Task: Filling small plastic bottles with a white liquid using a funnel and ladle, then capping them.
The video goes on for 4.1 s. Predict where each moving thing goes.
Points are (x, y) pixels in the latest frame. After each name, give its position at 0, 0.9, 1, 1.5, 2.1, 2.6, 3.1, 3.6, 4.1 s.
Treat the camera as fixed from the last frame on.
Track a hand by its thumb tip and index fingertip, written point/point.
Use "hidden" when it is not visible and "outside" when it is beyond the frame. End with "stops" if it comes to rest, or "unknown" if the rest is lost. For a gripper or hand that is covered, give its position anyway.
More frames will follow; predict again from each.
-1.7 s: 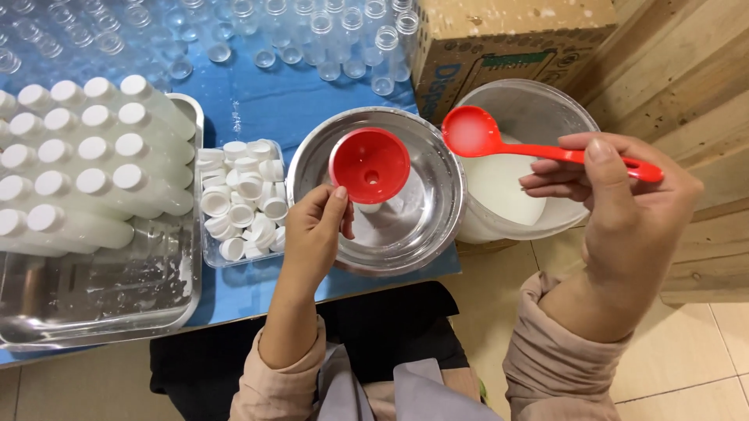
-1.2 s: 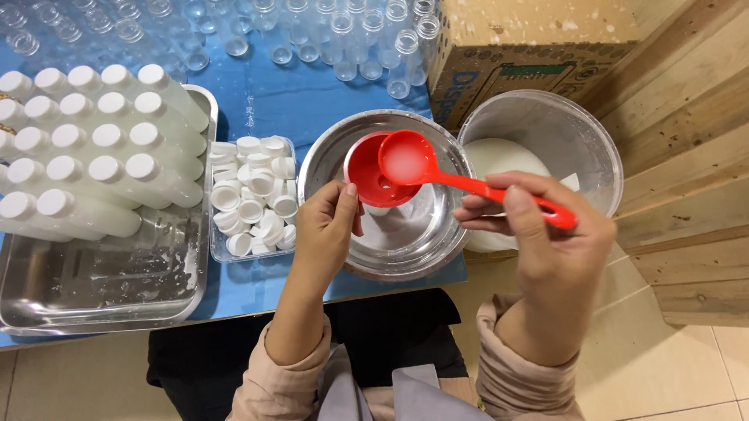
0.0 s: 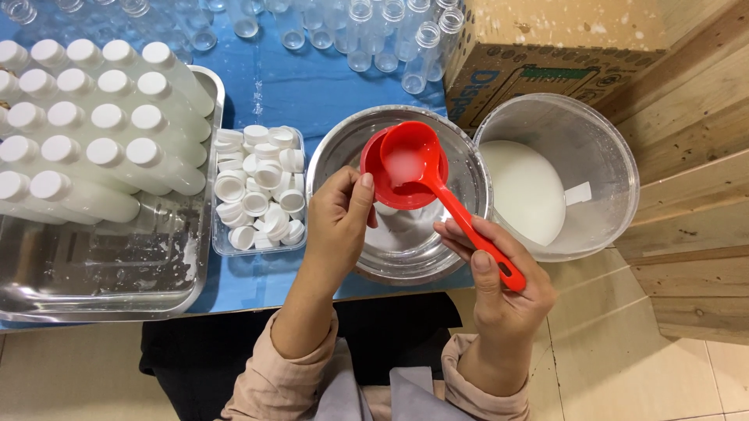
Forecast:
red plastic funnel: (386, 181) (401, 176) (402, 173) (403, 176) (372, 132) (372, 148) (370, 159) (361, 163) (361, 163)
red plastic ladle: (445, 196) (455, 207) (457, 207) (456, 213) (496, 207) (458, 210) (453, 214) (447, 213) (413, 214)
left hand: (368, 176)/(371, 205) (369, 172)/(381, 198) (365, 172)/(381, 197) (364, 176)/(382, 196) (344, 139)/(337, 167) (377, 153)/(360, 155) (363, 158)/(347, 166) (251, 214)/(252, 213) (247, 229)/(240, 219)
right hand: (478, 252)/(474, 219) (467, 259)/(465, 233) (469, 263)/(464, 239) (467, 274)/(462, 254) (516, 253)/(518, 232) (468, 249)/(467, 236) (472, 252)/(479, 231) (473, 256)/(489, 225) (448, 247)/(444, 249)

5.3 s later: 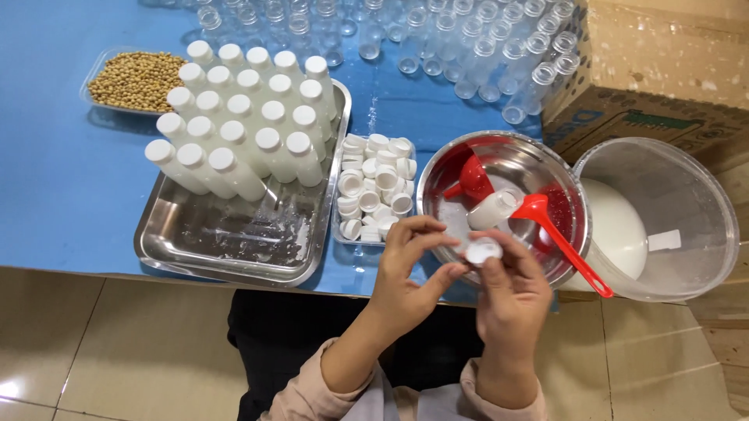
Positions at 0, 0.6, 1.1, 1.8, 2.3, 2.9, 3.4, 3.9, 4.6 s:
small clear plastic bottle: (491, 210) (499, 203) (492, 227) (481, 232) (482, 233) (484, 233) (532, 221) (525, 233) (530, 243)
white bottle cap: (482, 250) (559, 252) (522, 232) (500, 222) (500, 224) (502, 226) (572, 220) (553, 233) (560, 243)
left hand: (461, 265)/(456, 243) (509, 212)/(497, 186) (496, 247)/(495, 215) (486, 245)/(490, 221) (489, 240)/(491, 219) (485, 246)/(485, 222) (493, 239)/(484, 207) (552, 257)/(548, 206) (548, 271)/(550, 236)
right hand: (487, 258)/(488, 237) (557, 254)/(566, 242) (507, 236)/(532, 222) (496, 232)/(485, 227) (498, 237)/(494, 218) (485, 234)/(494, 211) (553, 227)/(575, 201) (534, 240)/(556, 212) (534, 255)/(560, 227)

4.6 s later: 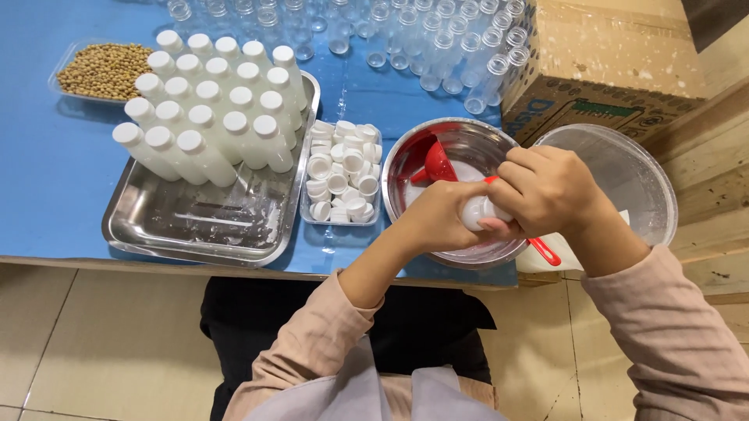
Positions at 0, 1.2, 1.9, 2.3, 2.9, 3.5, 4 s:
small clear plastic bottle: (480, 213) (388, 199) (245, 191) (243, 178) (243, 169) stops
white bottle cap: (502, 207) (400, 195) (247, 174) (241, 162) (230, 151) stops
left hand: (497, 238)/(498, 206) (423, 201)/(406, 175) (262, 210)/(233, 183) (243, 201)/(227, 186) (247, 192)/(231, 191) (393, 84)/(379, 78) (398, 45)/(396, 21)
right hand: (480, 220)/(505, 195) (365, 209)/(386, 174) (231, 186)/(242, 163) (237, 195)/(251, 161) (235, 200)/(253, 166) (449, 19)/(455, 18) (439, 55)/(445, 48)

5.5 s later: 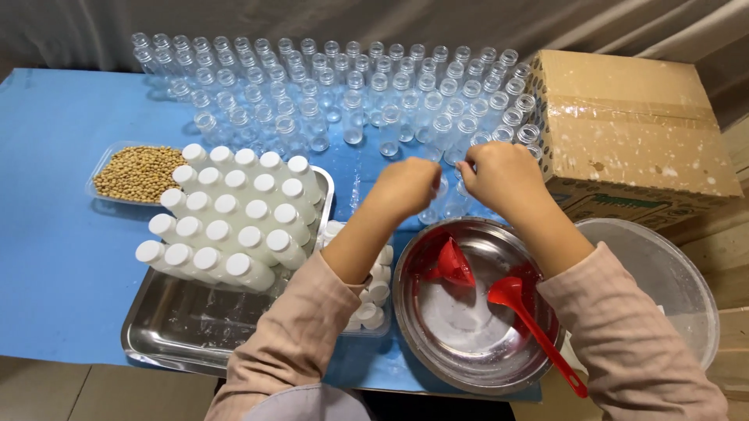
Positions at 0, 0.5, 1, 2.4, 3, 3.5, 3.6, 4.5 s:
red plastic ladle: (530, 324) (530, 324) (530, 324) (530, 324) (530, 324) (530, 324) (529, 327) (554, 355)
small clear plastic bottle: hidden hidden hidden (399, 203) (400, 197) (450, 301) (458, 319) (489, 317)
small clear plastic bottle: hidden (436, 145) (442, 155) (444, 184) stops
left hand: (431, 192)/(432, 190) (422, 197)/(427, 186) (419, 191)/(425, 182) (400, 193)/(399, 186) (398, 200)/(394, 197) (448, 310)/(442, 296) (471, 333)/(470, 316) (459, 334)/(485, 297)
right hand: (467, 168)/(471, 169) (445, 138)/(445, 130) (452, 145)/(454, 147) (457, 165)/(461, 166) (507, 305)/(502, 281) (531, 392)/(552, 338) (527, 390)/(537, 336) (557, 379)/(556, 358)

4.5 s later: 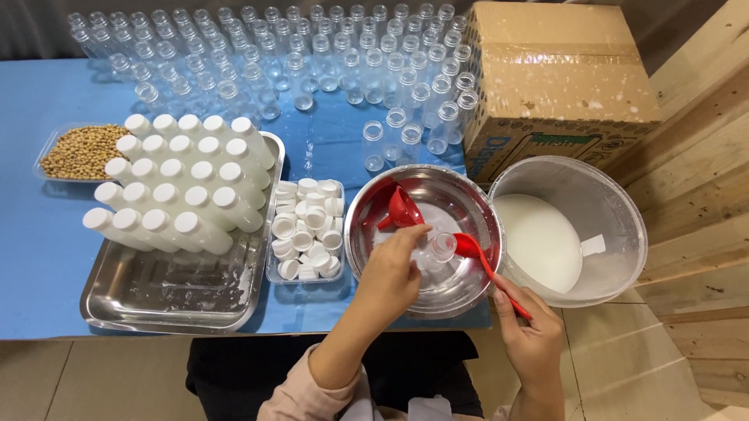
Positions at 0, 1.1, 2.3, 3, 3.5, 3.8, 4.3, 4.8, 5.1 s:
red plastic funnel: (401, 209) (411, 198) (450, 230) stops
red plastic ladle: (488, 269) (483, 268) (585, 249) (548, 205) (548, 236) (576, 217) (562, 262) (558, 210) (558, 221)
left hand: (409, 268)/(428, 229) (397, 200)/(392, 218) (423, 236)/(422, 255) (418, 236)/(420, 255) (420, 238)/(422, 257) stops
right hand: (497, 294)/(495, 276) (497, 301)/(495, 287) (611, 279)/(598, 275) (547, 212)/(544, 207) (564, 236)/(556, 230) (576, 225)/(572, 217) (557, 250)/(559, 258) (565, 214)/(564, 209) (558, 224)/(557, 222)

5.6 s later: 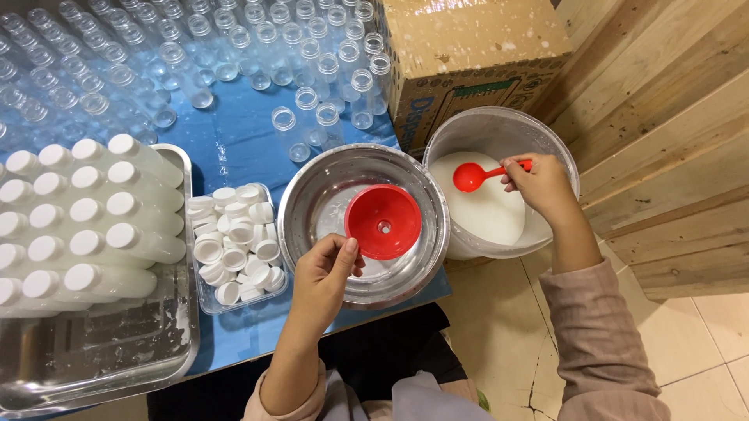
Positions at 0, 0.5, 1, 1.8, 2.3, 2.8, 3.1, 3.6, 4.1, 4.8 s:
red plastic ladle: (491, 173) (498, 179) (520, 179) (474, 215) (436, 236) (433, 235) (434, 235) (427, 244) (508, 182) (501, 192)
right hand: (509, 164)/(505, 163) (513, 166)/(510, 169) (568, 164)/(553, 169) (544, 209)/(526, 219) (483, 257)/(478, 248) (474, 273)/(472, 257) (475, 280)/(475, 262) (463, 292)/(456, 284) (521, 175)/(522, 178) (515, 183)/(515, 184)

